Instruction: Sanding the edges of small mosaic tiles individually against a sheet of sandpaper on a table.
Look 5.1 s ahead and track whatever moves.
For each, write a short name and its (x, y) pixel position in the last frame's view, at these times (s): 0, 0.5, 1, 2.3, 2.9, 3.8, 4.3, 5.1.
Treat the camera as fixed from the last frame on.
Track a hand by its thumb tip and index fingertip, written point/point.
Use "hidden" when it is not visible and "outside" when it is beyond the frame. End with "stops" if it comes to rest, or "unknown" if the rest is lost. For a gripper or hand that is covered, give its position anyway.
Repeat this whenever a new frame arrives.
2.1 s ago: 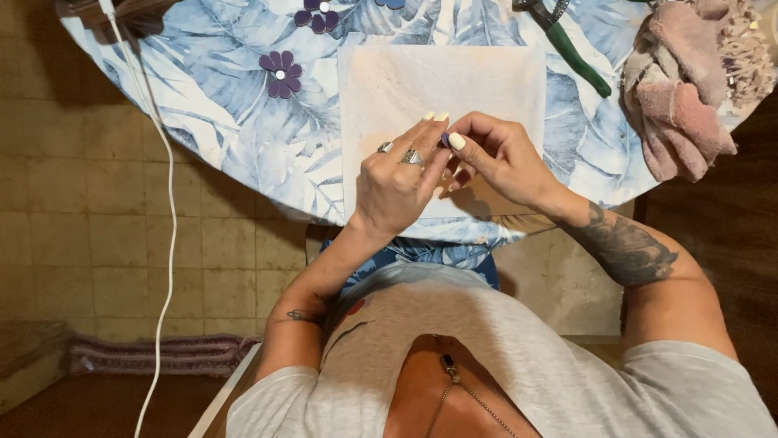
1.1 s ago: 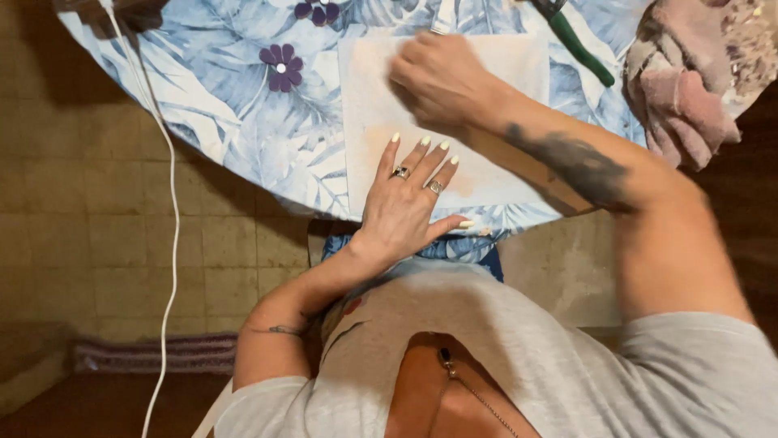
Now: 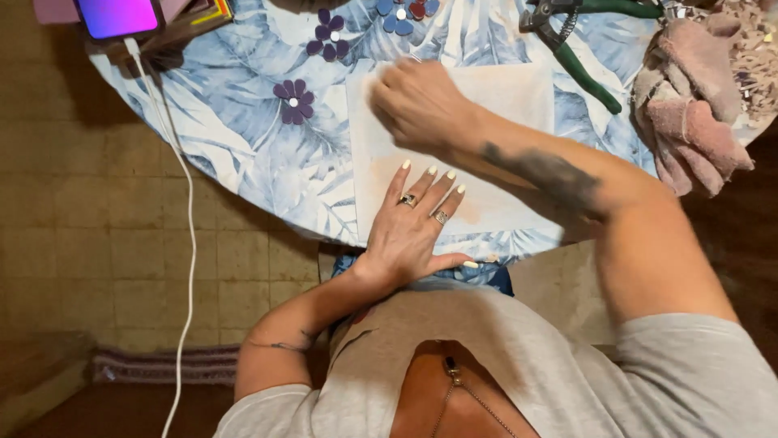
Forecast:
left hand: (475, 263)/(460, 192) (470, 266)/(458, 194) (468, 268)/(460, 194) (487, 178)/(491, 160) (481, 183)/(482, 166) (472, 240)/(458, 188) (473, 254)/(457, 191) (472, 259)/(457, 188)
right hand: (379, 107)/(394, 108) (452, 154)/(464, 153) (511, 188)/(519, 187) (500, 161)/(508, 177) (485, 166)/(487, 179) (437, 137)/(449, 144) (501, 187)/(513, 188) (399, 116)/(416, 125)

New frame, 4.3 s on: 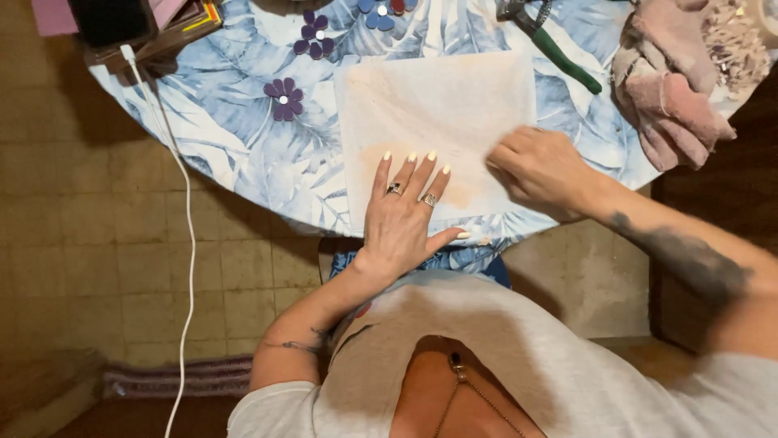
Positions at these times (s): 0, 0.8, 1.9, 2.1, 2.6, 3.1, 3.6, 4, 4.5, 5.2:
small purple mosaic tile: hidden hidden hidden (483, 153) (466, 147) (447, 131) (432, 117) (427, 142) hidden hidden
left hand: (465, 233)/(446, 172) (465, 239)/(446, 170) (467, 223)/(445, 170) (466, 188)/(458, 137) (457, 162)/(463, 135) (451, 195)/(445, 167) (446, 205)/(432, 168) (425, 157)/(423, 129) (443, 189)/(431, 147) (420, 213)/(411, 169)
right hand: (490, 167)/(501, 167) (386, 103)/(404, 112) (538, 143)/(552, 143) (484, 148)/(478, 156) (471, 144)/(468, 157) (500, 157)/(504, 152) (437, 117)/(446, 123) (432, 142)/(434, 153) (457, 152)/(465, 159) (371, 104)/(393, 108)

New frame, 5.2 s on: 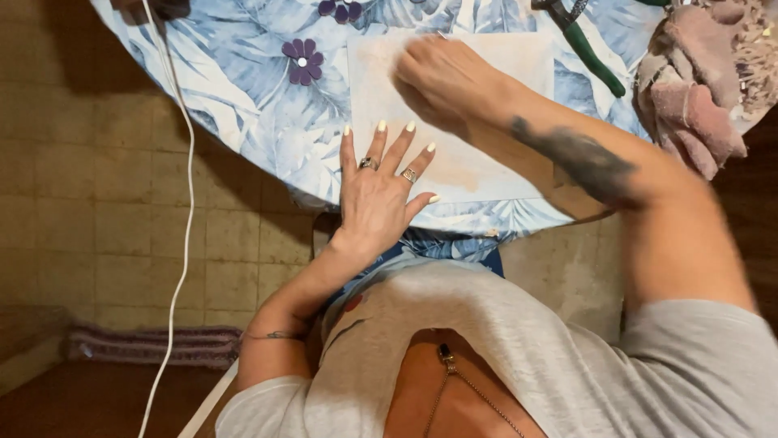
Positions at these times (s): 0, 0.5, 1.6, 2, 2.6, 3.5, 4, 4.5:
left hand: (434, 194)/(430, 148) (433, 195)/(432, 147) (455, 138)/(459, 122) (459, 136)/(457, 124) (456, 197)/(443, 152) (459, 215)/(444, 153) (456, 220)/(442, 154) (452, 207)/(441, 154)
right hand: (397, 75)/(419, 82) (398, 69)/(417, 82) (466, 122)/(471, 138) (476, 117)/(470, 145) (429, 106)/(444, 112) (391, 70)/(413, 79) (395, 86)/(410, 86) (546, 112)/(546, 110)

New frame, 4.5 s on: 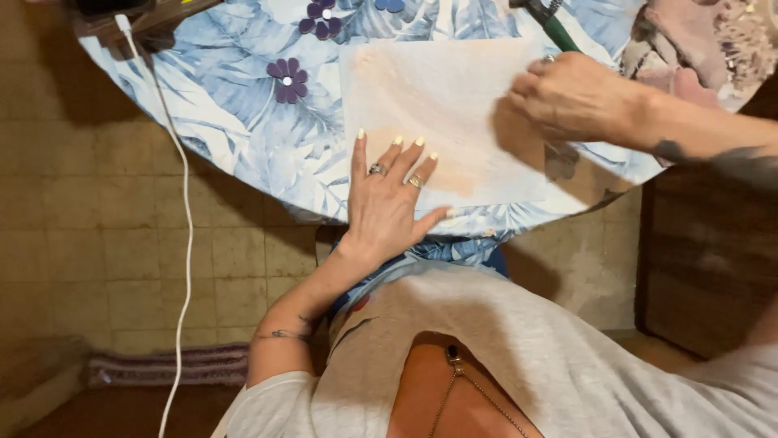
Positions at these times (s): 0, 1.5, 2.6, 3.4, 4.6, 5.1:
left hand: (449, 211)/(434, 159) (447, 204)/(433, 160) (450, 221)/(431, 163) (453, 166)/(444, 124) (455, 191)/(440, 152) (459, 200)/(439, 151)
right hand: (537, 110)/(537, 108) (363, 58)/(388, 66) (490, 157)/(494, 147) (483, 127)/(480, 134) (388, 57)/(406, 65) (444, 135)/(458, 136)

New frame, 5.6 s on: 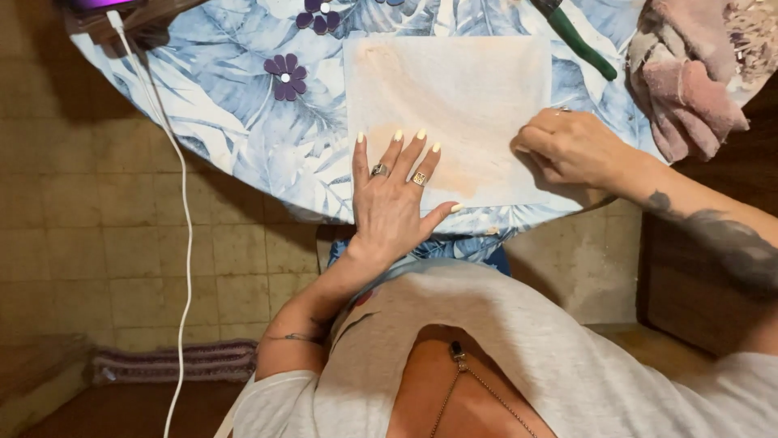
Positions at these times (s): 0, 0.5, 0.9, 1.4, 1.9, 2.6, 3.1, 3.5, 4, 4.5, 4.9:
small purple mosaic tile: hidden hidden hidden hidden hidden hidden hidden (494, 127) (473, 128) (477, 144) (471, 154)
left hand: (460, 203)/(437, 150) (454, 205)/(433, 152) (454, 207)/(433, 150) (463, 212)/(436, 154) (452, 196)/(436, 152) (464, 212)/(435, 152) (465, 215)/(435, 153) (463, 175)/(445, 124) (461, 148)/(470, 114) (466, 152)/(481, 125) (460, 150)/(480, 137)
right hand: (524, 151)/(528, 149) (420, 105)/(434, 110) (422, 99)/(433, 101) (554, 135)/(535, 125) (504, 132)/(508, 127) (471, 141)/(483, 130) (401, 100)/(413, 93) (501, 121)/(494, 128) (479, 114)/(467, 131) (480, 136)/(477, 149) (482, 142)/(474, 159)

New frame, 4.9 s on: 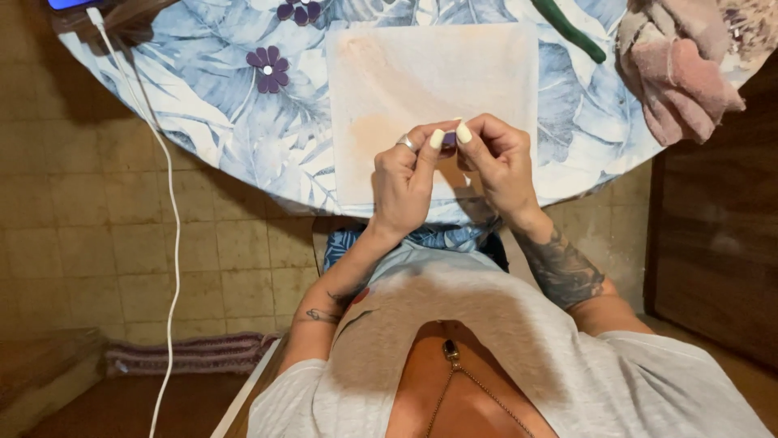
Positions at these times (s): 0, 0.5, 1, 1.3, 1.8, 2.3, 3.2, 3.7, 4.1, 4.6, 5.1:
small purple mosaic tile: (449, 140) (449, 132) hidden hidden hidden (433, 125) (434, 132) (435, 142) (430, 136) (424, 129) (419, 122)
left hand: (436, 135)/(456, 121) (446, 146)/(454, 116) (447, 159)/(440, 123) (440, 186)/(424, 146) (446, 197)/(422, 147) (444, 129)/(447, 105) (416, 140)/(444, 115) (424, 142)/(452, 118) (419, 175)/(420, 145) (430, 175)/(414, 144) (420, 141)/(419, 106)
right hand: (460, 127)/(454, 145) (459, 122)/(455, 145) (458, 136)/(458, 146) (468, 140)/(471, 131) (445, 130)/(459, 118) (439, 120)/(427, 130) (451, 134)/(434, 139) (446, 140)/(435, 151) (407, 69)/(426, 69) (489, 116)/(491, 113) (426, 116)/(413, 127)

